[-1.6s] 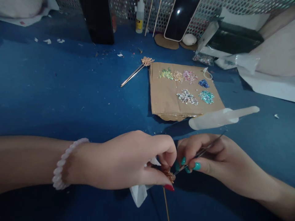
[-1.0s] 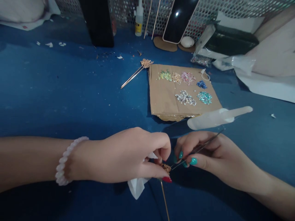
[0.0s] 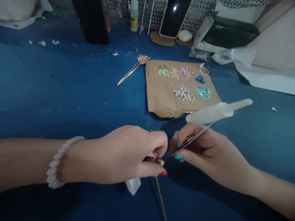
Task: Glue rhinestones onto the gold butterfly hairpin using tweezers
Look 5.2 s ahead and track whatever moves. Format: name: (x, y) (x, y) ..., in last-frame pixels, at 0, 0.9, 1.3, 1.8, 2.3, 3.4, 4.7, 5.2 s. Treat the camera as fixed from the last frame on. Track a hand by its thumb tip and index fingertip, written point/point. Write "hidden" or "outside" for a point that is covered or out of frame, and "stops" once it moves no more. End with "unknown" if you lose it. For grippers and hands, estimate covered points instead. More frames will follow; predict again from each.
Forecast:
gold butterfly hairpin: (159, 163) (160, 164) (160, 165) (160, 166) (161, 166) (160, 167) (160, 167) (162, 171)
metal tweezers: (192, 139) (192, 141) (190, 138) (189, 137) (190, 139) (195, 143) (195, 148) (197, 149)
left hand: (161, 167)/(152, 158) (159, 168)/(152, 159) (160, 170)/(152, 159) (160, 171)/(152, 160) (158, 171)/(150, 160) (157, 171)/(150, 160) (158, 170)/(149, 160) (160, 176)/(146, 161)
right hand: (170, 150)/(178, 147) (171, 153)/(181, 151) (171, 150)/(179, 148) (172, 149)/(176, 148) (170, 149)/(178, 152) (174, 154)/(182, 155) (170, 153)/(177, 158) (178, 161)/(184, 156)

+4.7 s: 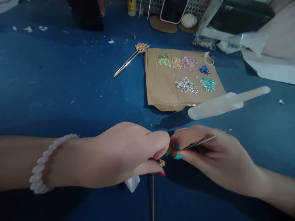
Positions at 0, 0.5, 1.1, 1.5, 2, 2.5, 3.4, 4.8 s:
gold butterfly hairpin: (160, 163) (162, 167) (164, 171) (164, 170) (161, 167) (160, 167) (160, 167) (161, 170)
metal tweezers: (199, 143) (202, 145) (203, 146) (204, 150) (201, 148) (203, 146) (201, 147) (196, 144)
left hand: (158, 166)/(148, 157) (160, 172)/(146, 158) (163, 178)/(145, 161) (164, 176)/(146, 161) (158, 170)/(147, 159) (154, 170)/(147, 159) (157, 170)/(147, 160) (154, 168)/(147, 162)
right hand: (171, 149)/(178, 154) (180, 158)/(187, 152) (184, 163)/(192, 156) (184, 165)/(190, 160) (179, 161)/(186, 158) (178, 161)/(185, 159) (173, 157)/(180, 160) (171, 157)/(180, 160)

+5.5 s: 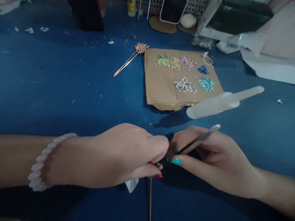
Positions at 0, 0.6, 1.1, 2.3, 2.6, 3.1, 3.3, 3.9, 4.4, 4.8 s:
gold butterfly hairpin: (159, 166) (158, 166) (157, 166) (150, 187) (149, 186) (146, 185) stops
metal tweezers: (195, 144) (195, 144) (192, 142) (184, 182) (165, 192) (156, 188) (155, 188) (157, 191) (194, 199) (191, 196)
white tissue: (132, 185) (132, 185) (133, 185) (124, 185) (125, 186) (126, 185) stops
left hand: (153, 167)/(145, 159) (154, 169)/(146, 161) (152, 166)/(148, 160) (163, 187)/(145, 155) (157, 179)/(148, 156) (153, 177)/(150, 158) (152, 175)/(150, 157) (152, 176)/(148, 157) (160, 183)/(146, 157) (157, 181)/(146, 159)
right hand: (170, 155)/(178, 157) (170, 154)/(179, 158) (170, 153)/(178, 160) (181, 160)/(169, 168) (172, 170)/(161, 170) (167, 172)/(159, 172) (166, 172)/(158, 171) (164, 169)/(159, 173) (170, 166)/(163, 173) (171, 164)/(161, 172)

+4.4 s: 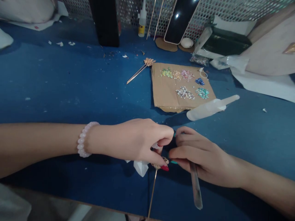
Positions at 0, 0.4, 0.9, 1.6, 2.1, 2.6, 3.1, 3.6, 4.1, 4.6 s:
gold butterfly hairpin: (157, 166) (156, 167) (155, 168) (155, 169) (154, 168) (155, 169) (155, 168) (156, 168) (158, 166) (161, 124)
metal tweezers: (195, 178) (192, 177) (190, 178) (187, 178) (190, 183) (189, 180) (188, 188) (185, 182) (177, 165) (186, 148)
white tissue: (141, 168) (140, 168) (140, 168) (140, 169) (140, 169) (140, 170) (140, 169) (140, 168) (140, 166) (137, 130)
left hand: (167, 168)/(157, 144) (164, 167)/(156, 147) (163, 168)/(156, 150) (163, 168)/(157, 150) (161, 165)/(156, 151) (162, 166)/(155, 151) (160, 164)/(154, 150) (160, 164)/(155, 147) (165, 163)/(155, 145) (159, 118)/(160, 122)
right hand: (175, 155)/(169, 161) (175, 154)/(167, 160) (176, 157)/(166, 163) (173, 156)/(164, 164) (174, 157)/(161, 163) (173, 155)/(163, 162) (173, 158)/(165, 165) (174, 155)/(166, 164) (177, 148)/(172, 155) (219, 133)/(238, 144)

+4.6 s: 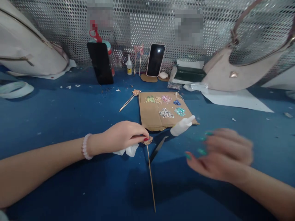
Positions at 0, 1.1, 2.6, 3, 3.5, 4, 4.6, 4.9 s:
gold butterfly hairpin: (147, 142) (159, 142) (164, 146) (164, 145) stops
translucent glue bottle with yellow label: (182, 126) hidden (185, 135) (190, 138) (190, 137) (190, 137) (182, 133) (165, 143)
white tissue: (129, 150) hidden hidden hidden hidden hidden (130, 173) (136, 164)
left hand: (146, 138)/(148, 141) (144, 176)/(142, 175) (141, 171)/(160, 160) unknown

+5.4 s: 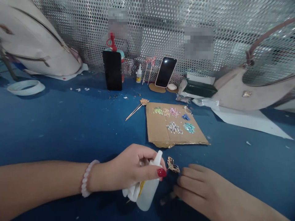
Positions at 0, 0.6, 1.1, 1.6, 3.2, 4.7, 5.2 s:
metal tweezers: (170, 197) (214, 186) (201, 172) (205, 171) hidden (210, 185) (212, 174)
translucent glue bottle with yellow label: (149, 185) (148, 186) (149, 183) (147, 185) (145, 188) (155, 190) (158, 194)
white tissue: (132, 192) (134, 196) (134, 195) (135, 195) (133, 202) (137, 200) (140, 202)
left hand: (168, 175)/(162, 175) (166, 183)/(156, 180) (167, 183)/(153, 177) (171, 186)/(150, 180) (169, 193)/(147, 183) (173, 189)/(168, 193) (174, 177)/(172, 202)
right hand: (182, 194)/(173, 197) (195, 179)/(199, 174) (185, 169)/(189, 169) (184, 164)/(188, 171) unknown

